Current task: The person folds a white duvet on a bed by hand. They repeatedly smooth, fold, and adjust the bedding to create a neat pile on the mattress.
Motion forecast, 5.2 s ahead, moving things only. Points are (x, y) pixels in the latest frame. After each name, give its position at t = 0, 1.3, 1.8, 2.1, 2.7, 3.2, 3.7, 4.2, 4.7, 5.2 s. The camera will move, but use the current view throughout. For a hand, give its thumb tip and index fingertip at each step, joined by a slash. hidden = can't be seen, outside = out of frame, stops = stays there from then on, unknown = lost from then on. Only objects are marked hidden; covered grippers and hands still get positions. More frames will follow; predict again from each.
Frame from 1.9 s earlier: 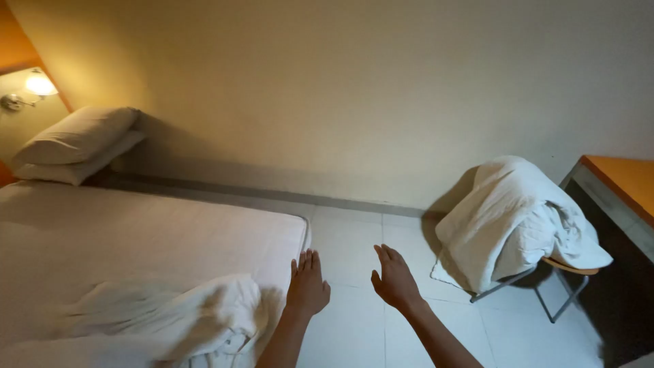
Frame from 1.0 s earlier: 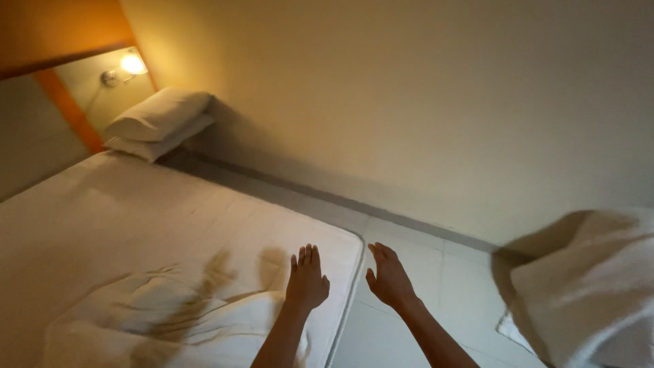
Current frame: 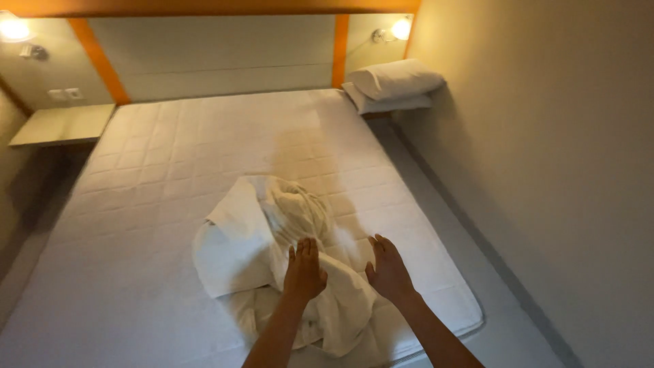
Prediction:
left hand: (320, 271)/(310, 240) (227, 275)/(214, 245) (226, 268)/(212, 239) (223, 256)/(210, 228) (166, 253)/(158, 223) (204, 246)/(205, 215) (213, 243)/(217, 213) (141, 244)/(142, 216) (109, 242)/(103, 214) (116, 242)/(116, 210)
right hand: (370, 263)/(374, 238) (274, 268)/(278, 242) (271, 256)/(273, 232) (266, 246)/(270, 222) (226, 245)/(232, 220) (286, 261)/(301, 243) (259, 249)/(275, 230) (178, 250)/(190, 229) (149, 238)/(157, 213) (175, 241)/(186, 218)

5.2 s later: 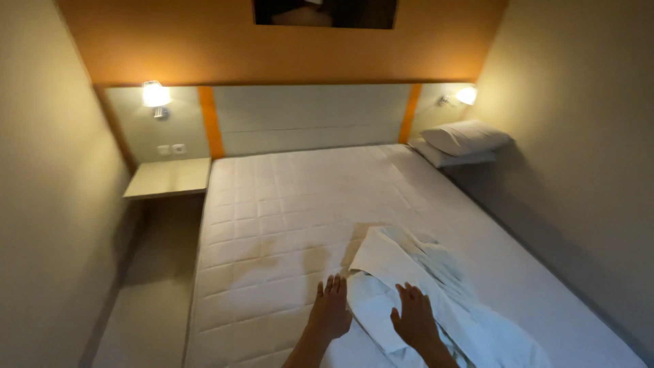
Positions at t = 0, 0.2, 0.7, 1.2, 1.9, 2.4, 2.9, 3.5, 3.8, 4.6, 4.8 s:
crumpled white duvet: (424, 296) (424, 296) (424, 296) (424, 296) (424, 296) (454, 315) (447, 327) (444, 334) (450, 332) (450, 348) (449, 353)
left hand: (348, 311)/(340, 278) (365, 315)/(361, 280) (421, 363)/(425, 320) (439, 367)/(442, 327) (433, 326)/(430, 296) (440, 324)/(435, 296) (411, 355)/(416, 339) outside outside outside outside
right hand: (394, 310)/(400, 285) (416, 322)/(425, 297) outside outside (473, 340)/(484, 321) (475, 341)/(475, 319) outside/(457, 357) outside outside outside outside

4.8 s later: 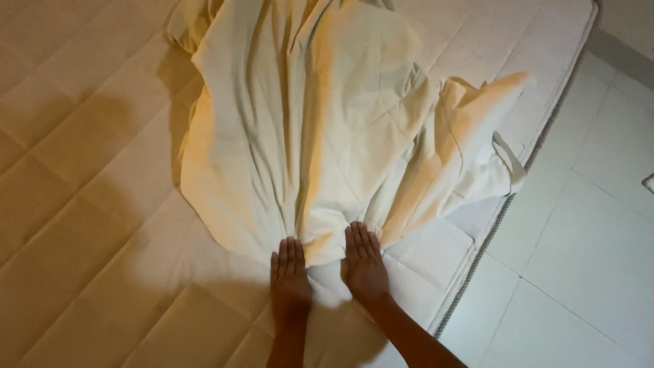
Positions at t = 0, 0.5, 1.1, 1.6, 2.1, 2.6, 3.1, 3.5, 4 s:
crumpled white duvet: (332, 128) (347, 147) (374, 201) (381, 221) (379, 260) (382, 330) (366, 244) (377, 260) (374, 267)
left hand: (298, 271)/(296, 242) (297, 303)/(289, 269) (311, 316)/(307, 289) (308, 318)/(305, 298) (308, 354)/(306, 331) outside (312, 341)/(308, 314) (322, 351)/(318, 328) (326, 364)/(323, 337)
right hand: (346, 258)/(350, 228) (355, 291)/(359, 260) (378, 317)/(378, 290) (382, 350)/(385, 328) outside/(384, 361) outside (361, 358)/(371, 320) outside/(381, 346) outside/(385, 347)

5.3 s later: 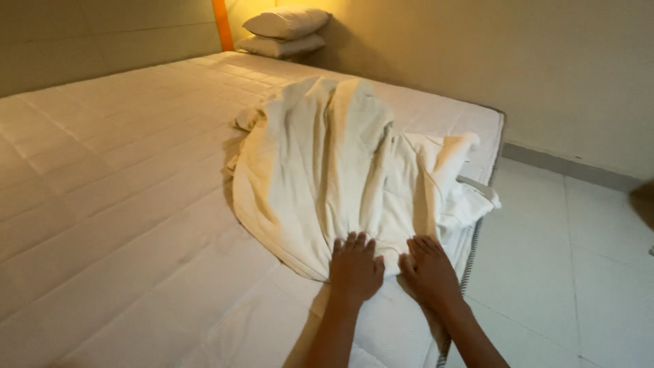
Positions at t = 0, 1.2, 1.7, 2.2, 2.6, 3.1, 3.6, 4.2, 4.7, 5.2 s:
crumpled white duvet: (353, 179) (343, 179) (353, 180) (350, 186) (347, 192) (344, 195) (347, 192) (348, 183) (335, 148) (334, 91)
left hand: (379, 257)/(370, 240) (308, 261)/(297, 240) (315, 269)/(300, 245) (279, 255)/(268, 235) (262, 276)/(264, 260) (258, 281)/(255, 261) (302, 288)/(293, 260) (303, 262)/(302, 249) (312, 175)/(309, 172) (316, 112)/(318, 116)
right hand: (403, 257)/(410, 243) (331, 257)/(344, 233) (336, 264)/(348, 236) (321, 285)/(321, 261) (311, 297)/(306, 283) (306, 321)/(300, 286) (339, 300)/(333, 274) (349, 283)/(342, 255) (356, 183)/(349, 165) (368, 105)/(361, 90)

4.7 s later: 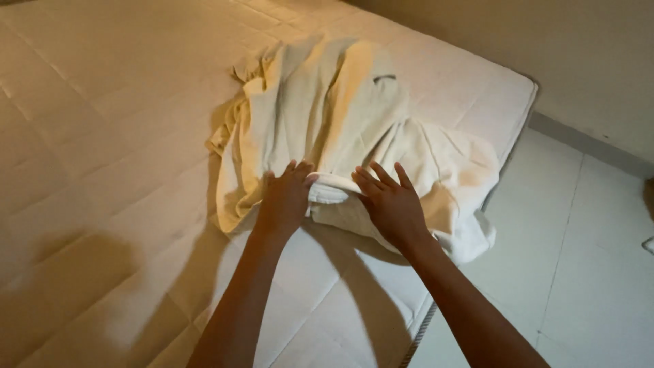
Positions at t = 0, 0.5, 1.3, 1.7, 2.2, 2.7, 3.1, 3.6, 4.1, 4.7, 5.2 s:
crumpled white duvet: (342, 148) (336, 129) (326, 116) (314, 120) (315, 123) (317, 120) (319, 117) (324, 121) (331, 115) (372, 99) (359, 114)
left hand: (313, 177)/(310, 169) (323, 115)/(325, 114) (371, 49)/(367, 39) (362, 43)/(358, 41) (358, 33)/(350, 28) (370, 9)/(358, 11) (375, 14)/(359, 17) outside/(372, 4) outside outside outside
right hand: (360, 198)/(356, 175) (389, 122)/(382, 96) (423, 58)/(419, 35) (416, 47)/(409, 26) (407, 17)/outside outside outside outside outside outside outside

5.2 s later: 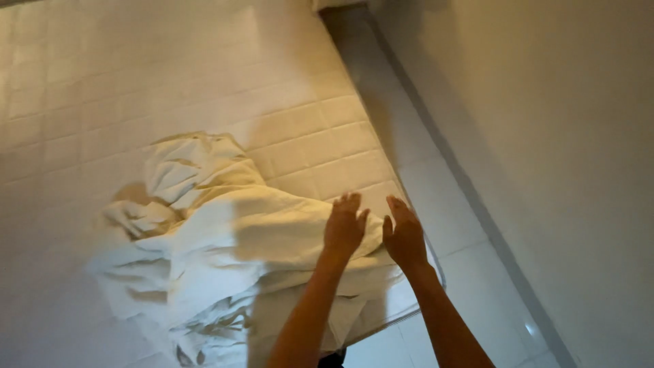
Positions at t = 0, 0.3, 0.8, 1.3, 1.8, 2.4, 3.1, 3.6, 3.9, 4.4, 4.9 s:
left hand: (367, 210)/(357, 194) (270, 213)/(261, 197) (165, 251)/(156, 226) (117, 289)/(104, 262) (95, 314)/(84, 283) (46, 331)/(43, 296) (112, 302)/(100, 274) (129, 295)/(112, 268) (126, 274)/(110, 252) (144, 252)/(126, 232) (194, 241)/(172, 230)
right hand: (388, 217)/(390, 197) (317, 215)/(319, 190) (224, 255)/(229, 224) (179, 298)/(180, 259) (164, 325)/(164, 291) (110, 367)/(117, 332) (164, 310)/(158, 280) (184, 282)/(170, 255) (176, 261)/(162, 233) (193, 230)/(182, 206) (229, 209)/(211, 191)

